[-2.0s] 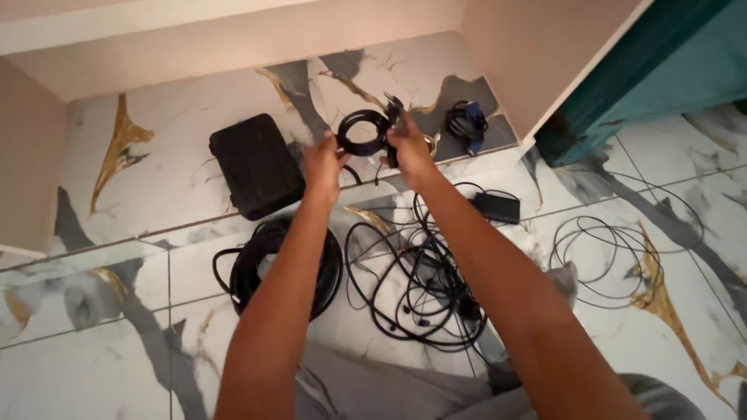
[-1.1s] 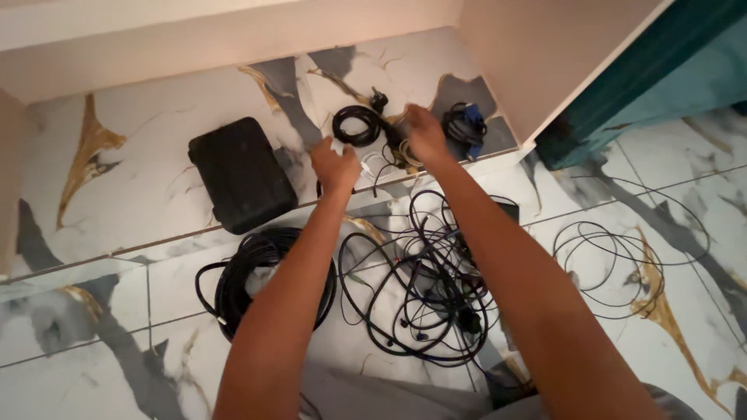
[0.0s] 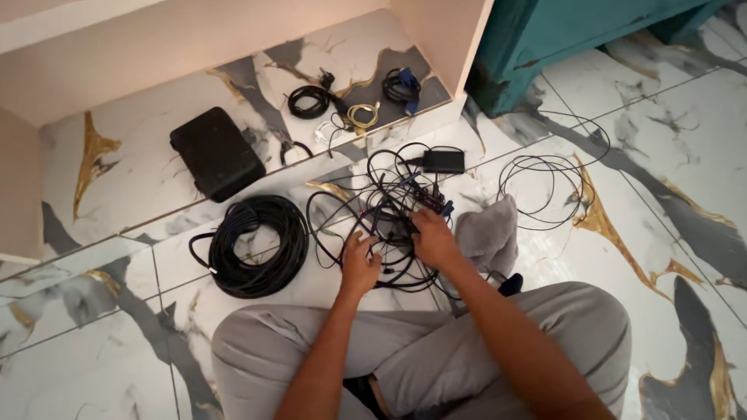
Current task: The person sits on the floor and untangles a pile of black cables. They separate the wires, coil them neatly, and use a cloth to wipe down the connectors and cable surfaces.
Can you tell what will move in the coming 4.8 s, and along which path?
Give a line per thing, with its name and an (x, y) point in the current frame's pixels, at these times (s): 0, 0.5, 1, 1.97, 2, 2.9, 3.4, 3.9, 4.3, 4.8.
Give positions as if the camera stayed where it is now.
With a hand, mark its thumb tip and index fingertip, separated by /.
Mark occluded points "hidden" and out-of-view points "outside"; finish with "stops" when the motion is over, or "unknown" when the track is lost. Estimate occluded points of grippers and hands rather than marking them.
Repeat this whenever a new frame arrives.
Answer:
tangled pile of black cables: (385, 222) (387, 218) (384, 217) (381, 213) (382, 213) (380, 216) (375, 213) (370, 214) (373, 220) (372, 222)
dark blue cable: hidden hidden hidden hidden hidden (389, 181) (390, 186) (391, 192) (371, 187) (345, 180)
left hand: (379, 252)/(375, 237) (368, 243)/(372, 237) (347, 235)/(348, 229) (383, 251)/(372, 217) (388, 252)/(376, 215) (363, 237)/(359, 224) (391, 241)/(384, 227) (373, 230)/(369, 232) (359, 231)/(356, 222) (356, 221)/(355, 210)
right hand: (416, 235)/(413, 213) (413, 249)/(401, 229) (434, 196)/(432, 192) (414, 230)/(410, 213) (412, 228)/(405, 213) (416, 221)/(417, 212) (391, 265)/(382, 247) (379, 280)/(369, 262) (404, 257)/(395, 237) (414, 250)/(414, 226)

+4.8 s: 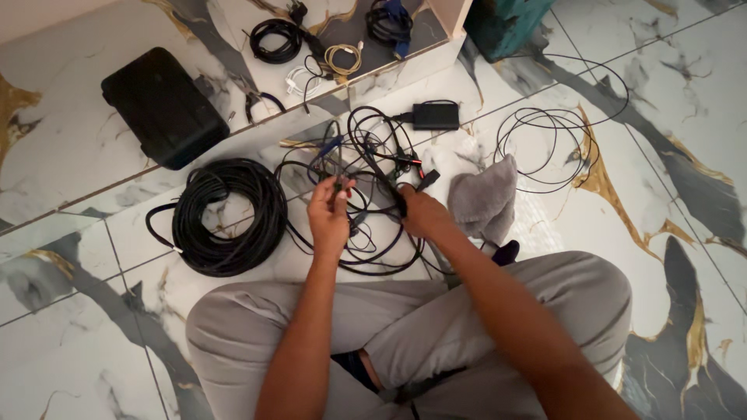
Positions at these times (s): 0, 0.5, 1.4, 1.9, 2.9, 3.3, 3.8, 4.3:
dark blue cable: (331, 147) (336, 142) (344, 133) (338, 137) (341, 131) stops
left hand: (344, 191)/(343, 179) (359, 208)/(350, 207) (364, 196)/(364, 202) (327, 191)/(329, 200) (394, 222)/(399, 217) (298, 189)/(312, 201) (313, 189)/(320, 193) (370, 209)/(364, 184)
right hand: (405, 219)/(405, 194) (417, 179)/(425, 162) (416, 179)/(415, 146) (412, 195)/(421, 184) (422, 165)/(417, 169) (415, 177)/(407, 168) (423, 192)/(431, 192) (409, 203)/(405, 192)

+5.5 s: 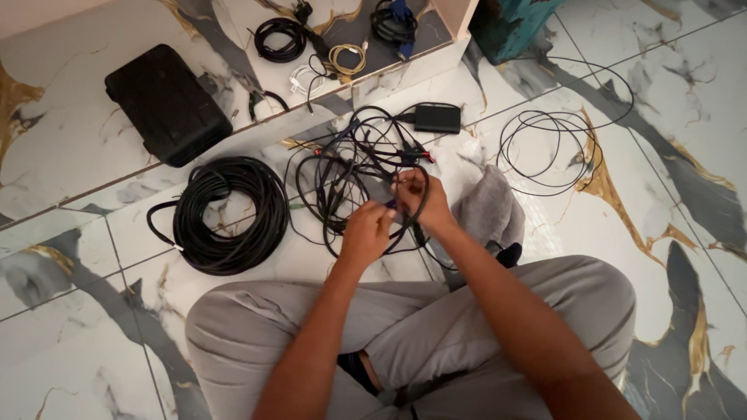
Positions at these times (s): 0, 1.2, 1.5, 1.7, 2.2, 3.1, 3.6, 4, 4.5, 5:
left hand: (393, 213)/(386, 216) (344, 188)/(337, 175) (350, 189)/(348, 175) (377, 200)/(372, 191) (365, 209)/(353, 196) (368, 205)/(368, 199) (364, 211)/(353, 189) (367, 217)/(357, 204) (351, 200)/(347, 194) (351, 212)/(341, 199)
right hand: (398, 189)/(396, 183) (439, 168)/(431, 156) (382, 221)/(375, 202) (381, 228)/(380, 213) (428, 182)/(419, 165) (405, 225)/(401, 217) (446, 153)/(455, 142) (426, 161)/(433, 148) (417, 181)/(427, 177) (419, 196)/(415, 187)

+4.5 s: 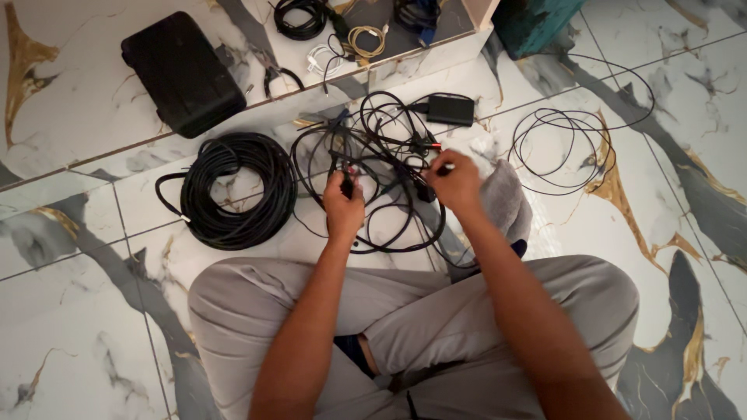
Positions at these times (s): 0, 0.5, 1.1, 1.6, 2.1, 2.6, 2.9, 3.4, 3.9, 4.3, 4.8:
dark blue cable: hidden hidden hidden hidden hidden hidden hidden (395, 211) (389, 200) (377, 174) (427, 153)
left hand: (358, 187)/(355, 181) (357, 199)/(348, 185) (388, 210)/(385, 169) (393, 202)/(397, 187) (402, 207)/(402, 205) (390, 199)/(388, 193) (377, 200)/(373, 184) (387, 220)/(383, 205) (374, 207)/(376, 198) (373, 192)/(371, 184) (382, 208)/(374, 201)
right hand: (426, 172)/(436, 169) (426, 188)/(423, 178) (411, 192)/(403, 181) (405, 206)/(403, 198) (411, 188)/(404, 178) (413, 191)/(406, 177) (416, 191)/(406, 177) (418, 195)/(407, 180) (418, 196)/(406, 179) (401, 202)/(396, 178) (434, 148)/(429, 145)

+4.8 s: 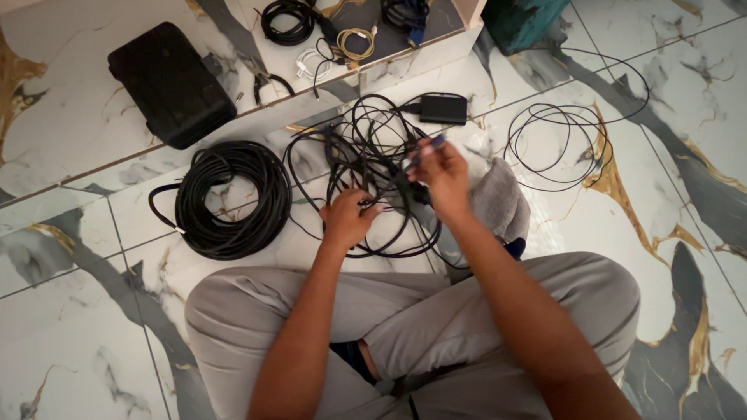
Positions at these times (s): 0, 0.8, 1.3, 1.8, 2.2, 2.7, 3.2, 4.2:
dark blue cable: (420, 154) (380, 169) (377, 175) (398, 150) (380, 175) (342, 151) (345, 161) (380, 162)
left hand: (377, 210)/(369, 203) (343, 176)/(343, 185) (364, 195)/(365, 184) (335, 182)/(333, 179) (362, 199)/(355, 169) (332, 172)/(331, 159) (354, 177)/(355, 166) (368, 201)/(370, 187)
right hand: (427, 149)/(422, 145) (386, 195)/(400, 184) (386, 183)/(384, 168) (417, 159)/(412, 151) (411, 163)/(404, 146) (393, 187)/(391, 165) (376, 205)/(376, 191) (378, 207)/(374, 191)

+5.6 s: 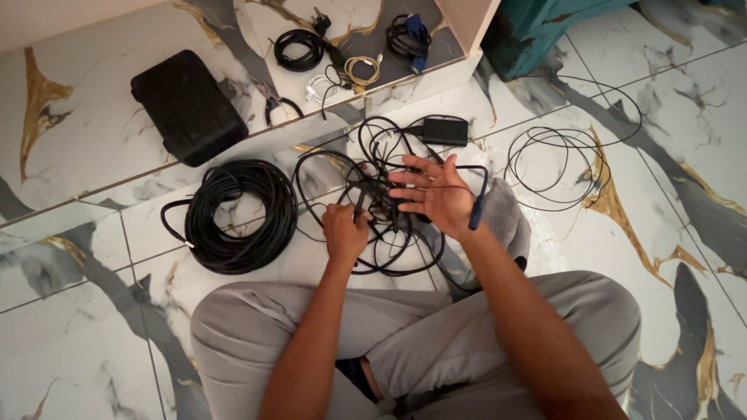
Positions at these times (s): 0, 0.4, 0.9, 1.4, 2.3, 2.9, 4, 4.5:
dark blue cable: (467, 169) (483, 178) (471, 180) (465, 183) (449, 192) (478, 138) (382, 171) (403, 126)
left hand: (364, 215)/(356, 205) (342, 198)/(340, 197) (369, 208)/(366, 195) (326, 191)/(326, 191) (300, 191)/(315, 204) (328, 201)/(290, 181) (317, 191)/(324, 181) (324, 209)/(331, 198)
right hand: (455, 157)/(405, 162) (479, 146)/(406, 170) (455, 155)/(389, 189) (418, 220)/(407, 212) (439, 189)/(448, 169) (514, 151)/(506, 147) (426, 176)/(418, 180) (455, 155)/(446, 159)

